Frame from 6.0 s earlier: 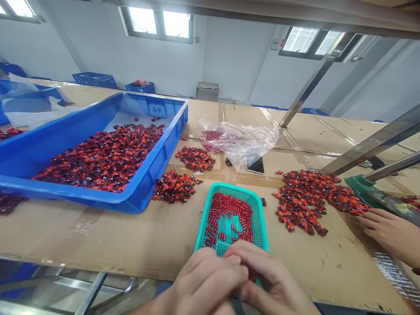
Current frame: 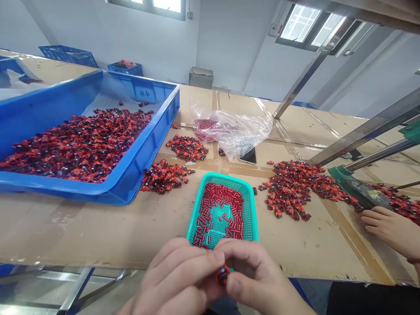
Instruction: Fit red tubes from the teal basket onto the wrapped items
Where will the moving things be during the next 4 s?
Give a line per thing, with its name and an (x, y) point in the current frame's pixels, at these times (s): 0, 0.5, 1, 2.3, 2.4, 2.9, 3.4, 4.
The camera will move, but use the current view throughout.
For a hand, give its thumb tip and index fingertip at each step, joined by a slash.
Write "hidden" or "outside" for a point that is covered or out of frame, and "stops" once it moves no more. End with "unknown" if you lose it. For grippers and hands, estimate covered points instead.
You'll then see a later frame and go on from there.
red and black wrapped item: hidden hidden hidden (197, 261) (200, 263) (210, 259) (220, 255) hidden
left hand: (214, 273)/(210, 288) (188, 179)/(188, 174) (192, 189)/(197, 191) (187, 259)/(188, 269) (187, 259)/(188, 287) (220, 289)/(206, 289) (200, 255)/(196, 273) (159, 192)/(165, 191)
right hand: (229, 279)/(209, 270) (270, 198)/(271, 192) (226, 217)/(219, 218) (205, 273)/(209, 270) (205, 272)/(209, 271) (198, 297)/(193, 292) (228, 256)/(214, 246) (278, 195)/(282, 192)

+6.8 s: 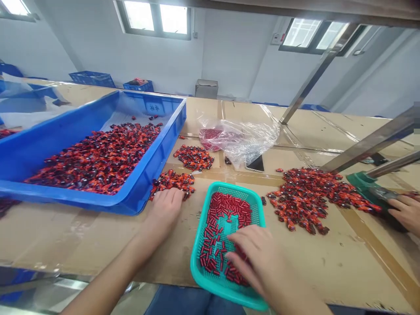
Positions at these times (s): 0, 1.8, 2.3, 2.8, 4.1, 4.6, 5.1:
small pile of red and black wrapped items: (174, 183) (174, 183) (174, 183) (181, 187) (182, 206) (179, 217) (172, 215)
right hand: (229, 250)/(228, 240) outside/(193, 282) (260, 222)/(259, 211) (281, 225)/(283, 211) unknown

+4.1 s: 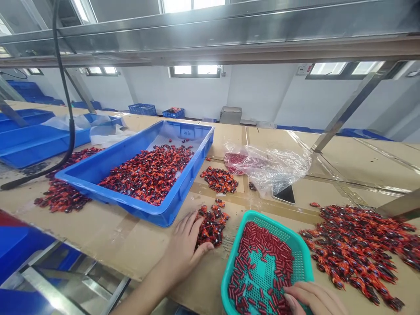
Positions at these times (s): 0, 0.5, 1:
small pile of red and black wrapped items: (209, 225) (205, 235) (200, 232)
left hand: (209, 240)/(204, 218) (230, 219)/(229, 208) (193, 252)/(196, 249)

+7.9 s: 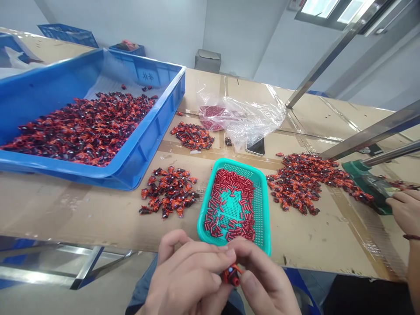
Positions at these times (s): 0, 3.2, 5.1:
left hand: (227, 265)/(237, 265) (196, 229)/(201, 223) (166, 206)/(175, 206)

